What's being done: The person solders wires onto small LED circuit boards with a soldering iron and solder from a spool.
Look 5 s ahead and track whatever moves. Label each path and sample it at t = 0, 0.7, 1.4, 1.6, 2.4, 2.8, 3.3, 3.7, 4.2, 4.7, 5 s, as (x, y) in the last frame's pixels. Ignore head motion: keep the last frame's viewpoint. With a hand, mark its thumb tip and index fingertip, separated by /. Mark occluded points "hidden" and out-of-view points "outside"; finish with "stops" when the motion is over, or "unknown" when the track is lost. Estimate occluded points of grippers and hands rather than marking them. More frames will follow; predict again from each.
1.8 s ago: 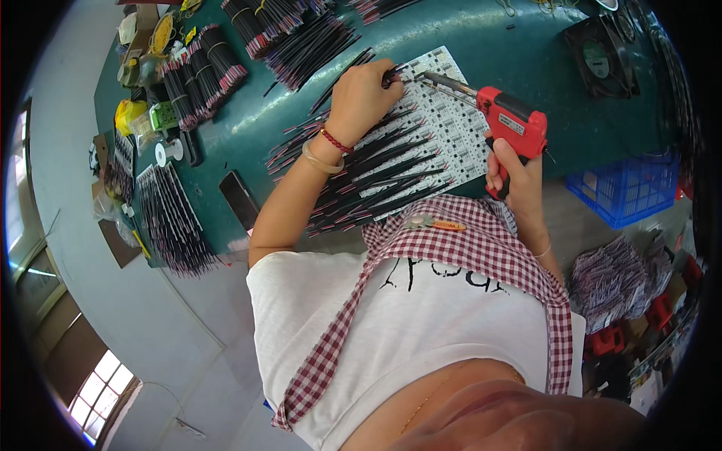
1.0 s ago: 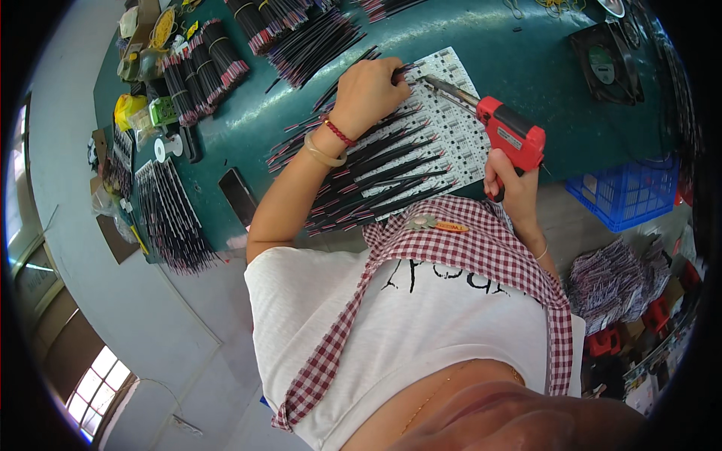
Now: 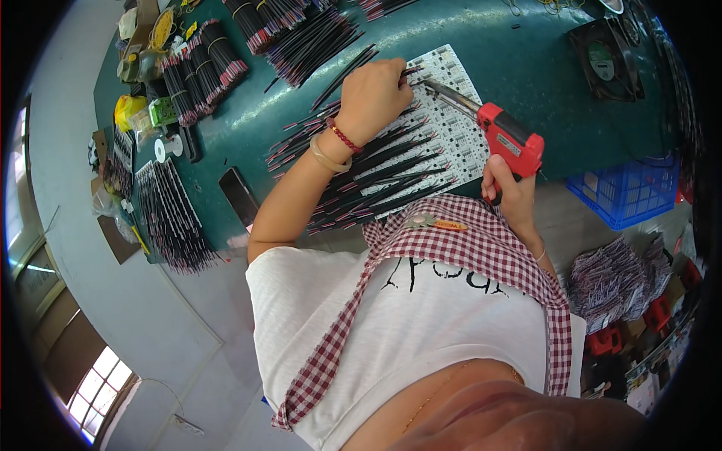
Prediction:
red soldering gun: (505, 135) (525, 142) (505, 146) (504, 147) (512, 145) (506, 148) (511, 152) (526, 158) (518, 163) (506, 159) (513, 161)
black wires with red tips: (407, 72) (402, 67) (406, 84) (406, 83) (406, 81) (408, 85) (413, 87) (398, 81) (409, 103) (413, 94) (415, 94)
left hand: (404, 85)/(397, 80) (397, 74)/(389, 69) (408, 96)/(399, 93) (408, 95)/(399, 92) (406, 93)/(397, 92) (409, 95)/(398, 92) (410, 93)/(401, 94) (403, 95)/(394, 93) (412, 108)/(404, 101) stops
right hand: (492, 157)/(486, 161) (514, 162)/(503, 149) (493, 167)/(486, 160) (492, 166)/(485, 163) (499, 166)/(490, 154) (494, 168)/(487, 159) (495, 171)/(488, 162) (514, 175)/(505, 159) (506, 181)/(498, 166) (495, 179)/(489, 173) (498, 178)/(491, 169)

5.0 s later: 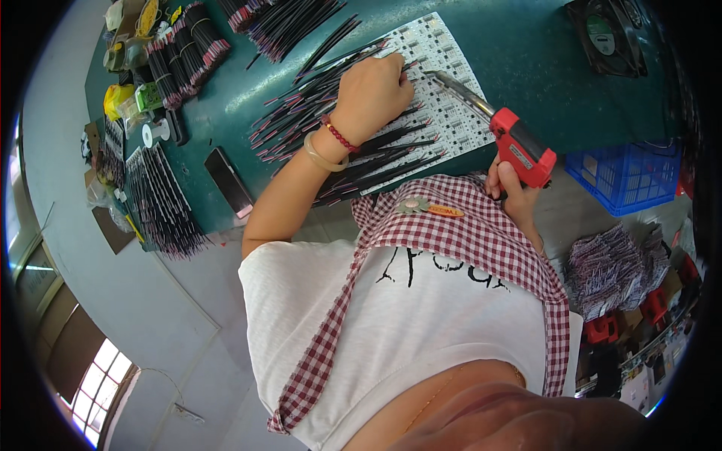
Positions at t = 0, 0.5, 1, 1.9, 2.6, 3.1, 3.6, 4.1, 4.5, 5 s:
red soldering gun: (516, 143) (510, 140) (517, 141) (521, 148) (527, 151) (518, 154) (513, 156) (515, 157) (524, 156) (522, 157)
black wires with red tips: (407, 67) (406, 64) (408, 66) (411, 69) (402, 93) (409, 87) (412, 85) (415, 83) (416, 82) (414, 76)
right hand: (499, 161)/(492, 150) (496, 161)/(488, 151) (503, 161)/(495, 146) (501, 168)/(496, 152) (513, 173)/(505, 152) (504, 174)/(496, 157) (497, 177)/(493, 173) (500, 178)/(495, 161) (505, 175)/(500, 157) (507, 176)/(501, 157)

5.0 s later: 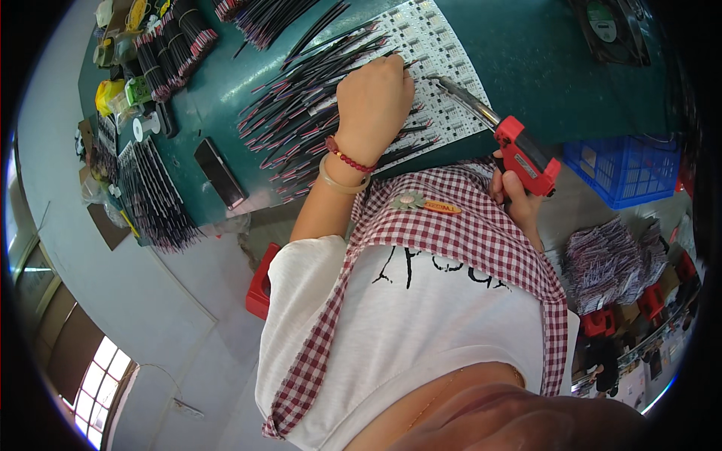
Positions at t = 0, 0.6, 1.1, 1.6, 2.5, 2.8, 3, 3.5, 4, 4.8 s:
red soldering gun: (521, 151) (513, 152) (530, 160) (519, 160) (525, 164) (521, 165) (519, 167) (527, 168) (532, 165) (551, 166)
left hand: (407, 77)/(395, 80) (409, 77)/(400, 80) (410, 77)/(400, 81) (417, 95)/(411, 96) (415, 90)/(408, 93) (418, 91)/(412, 95) (419, 93)/(413, 96) (421, 93)/(414, 96) (421, 94)/(412, 97) (312, 14)/(302, 3)
right hand: (505, 170)/(499, 150) (495, 173)/(492, 162) (512, 179)/(506, 157) (505, 180)/(499, 162) (508, 184)/(503, 164) (502, 186)/(498, 175) (501, 186)/(498, 185) (509, 187)/(506, 166) (512, 183)/(507, 163) (537, 181)/(530, 158)

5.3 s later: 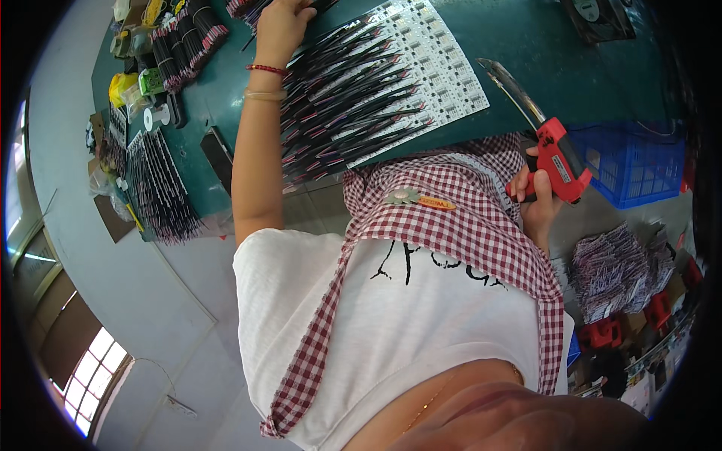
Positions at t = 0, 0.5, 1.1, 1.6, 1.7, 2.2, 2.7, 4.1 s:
red soldering gun: (556, 154) (553, 165) (519, 160) (523, 165) (520, 165) (518, 168) (525, 168) (531, 179)
black wires with red tips: (319, 6) (408, 91) (420, 91) (421, 91) (421, 91) (423, 90) (423, 90) hidden
left hand: (311, 11)/(302, 4) (409, 90)/(407, 82) (417, 96)/(411, 95) stops
right hand: (540, 170)/(532, 148) (537, 182)/(529, 159) (504, 181)/(500, 178) (503, 186)/(500, 183) (503, 185)/(500, 181) (499, 190)/(500, 180) (506, 188)/(503, 184) (511, 195)/(507, 176)

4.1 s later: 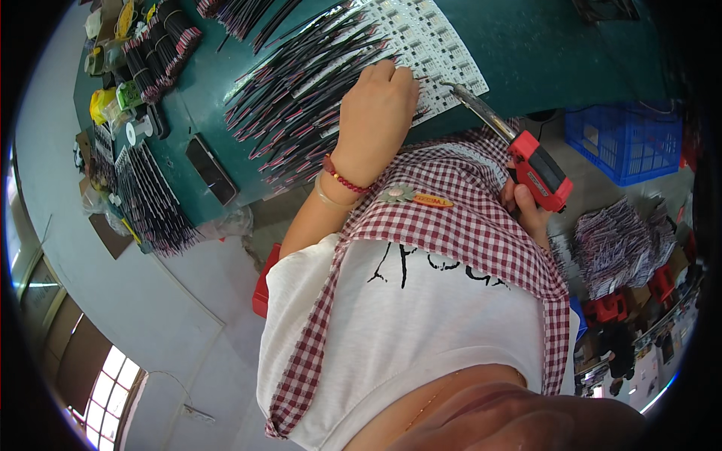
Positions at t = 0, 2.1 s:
left hand: (415, 87)/(406, 83) (426, 102)/(417, 106)
right hand: (515, 185)/(510, 164) (508, 197)/(507, 185)

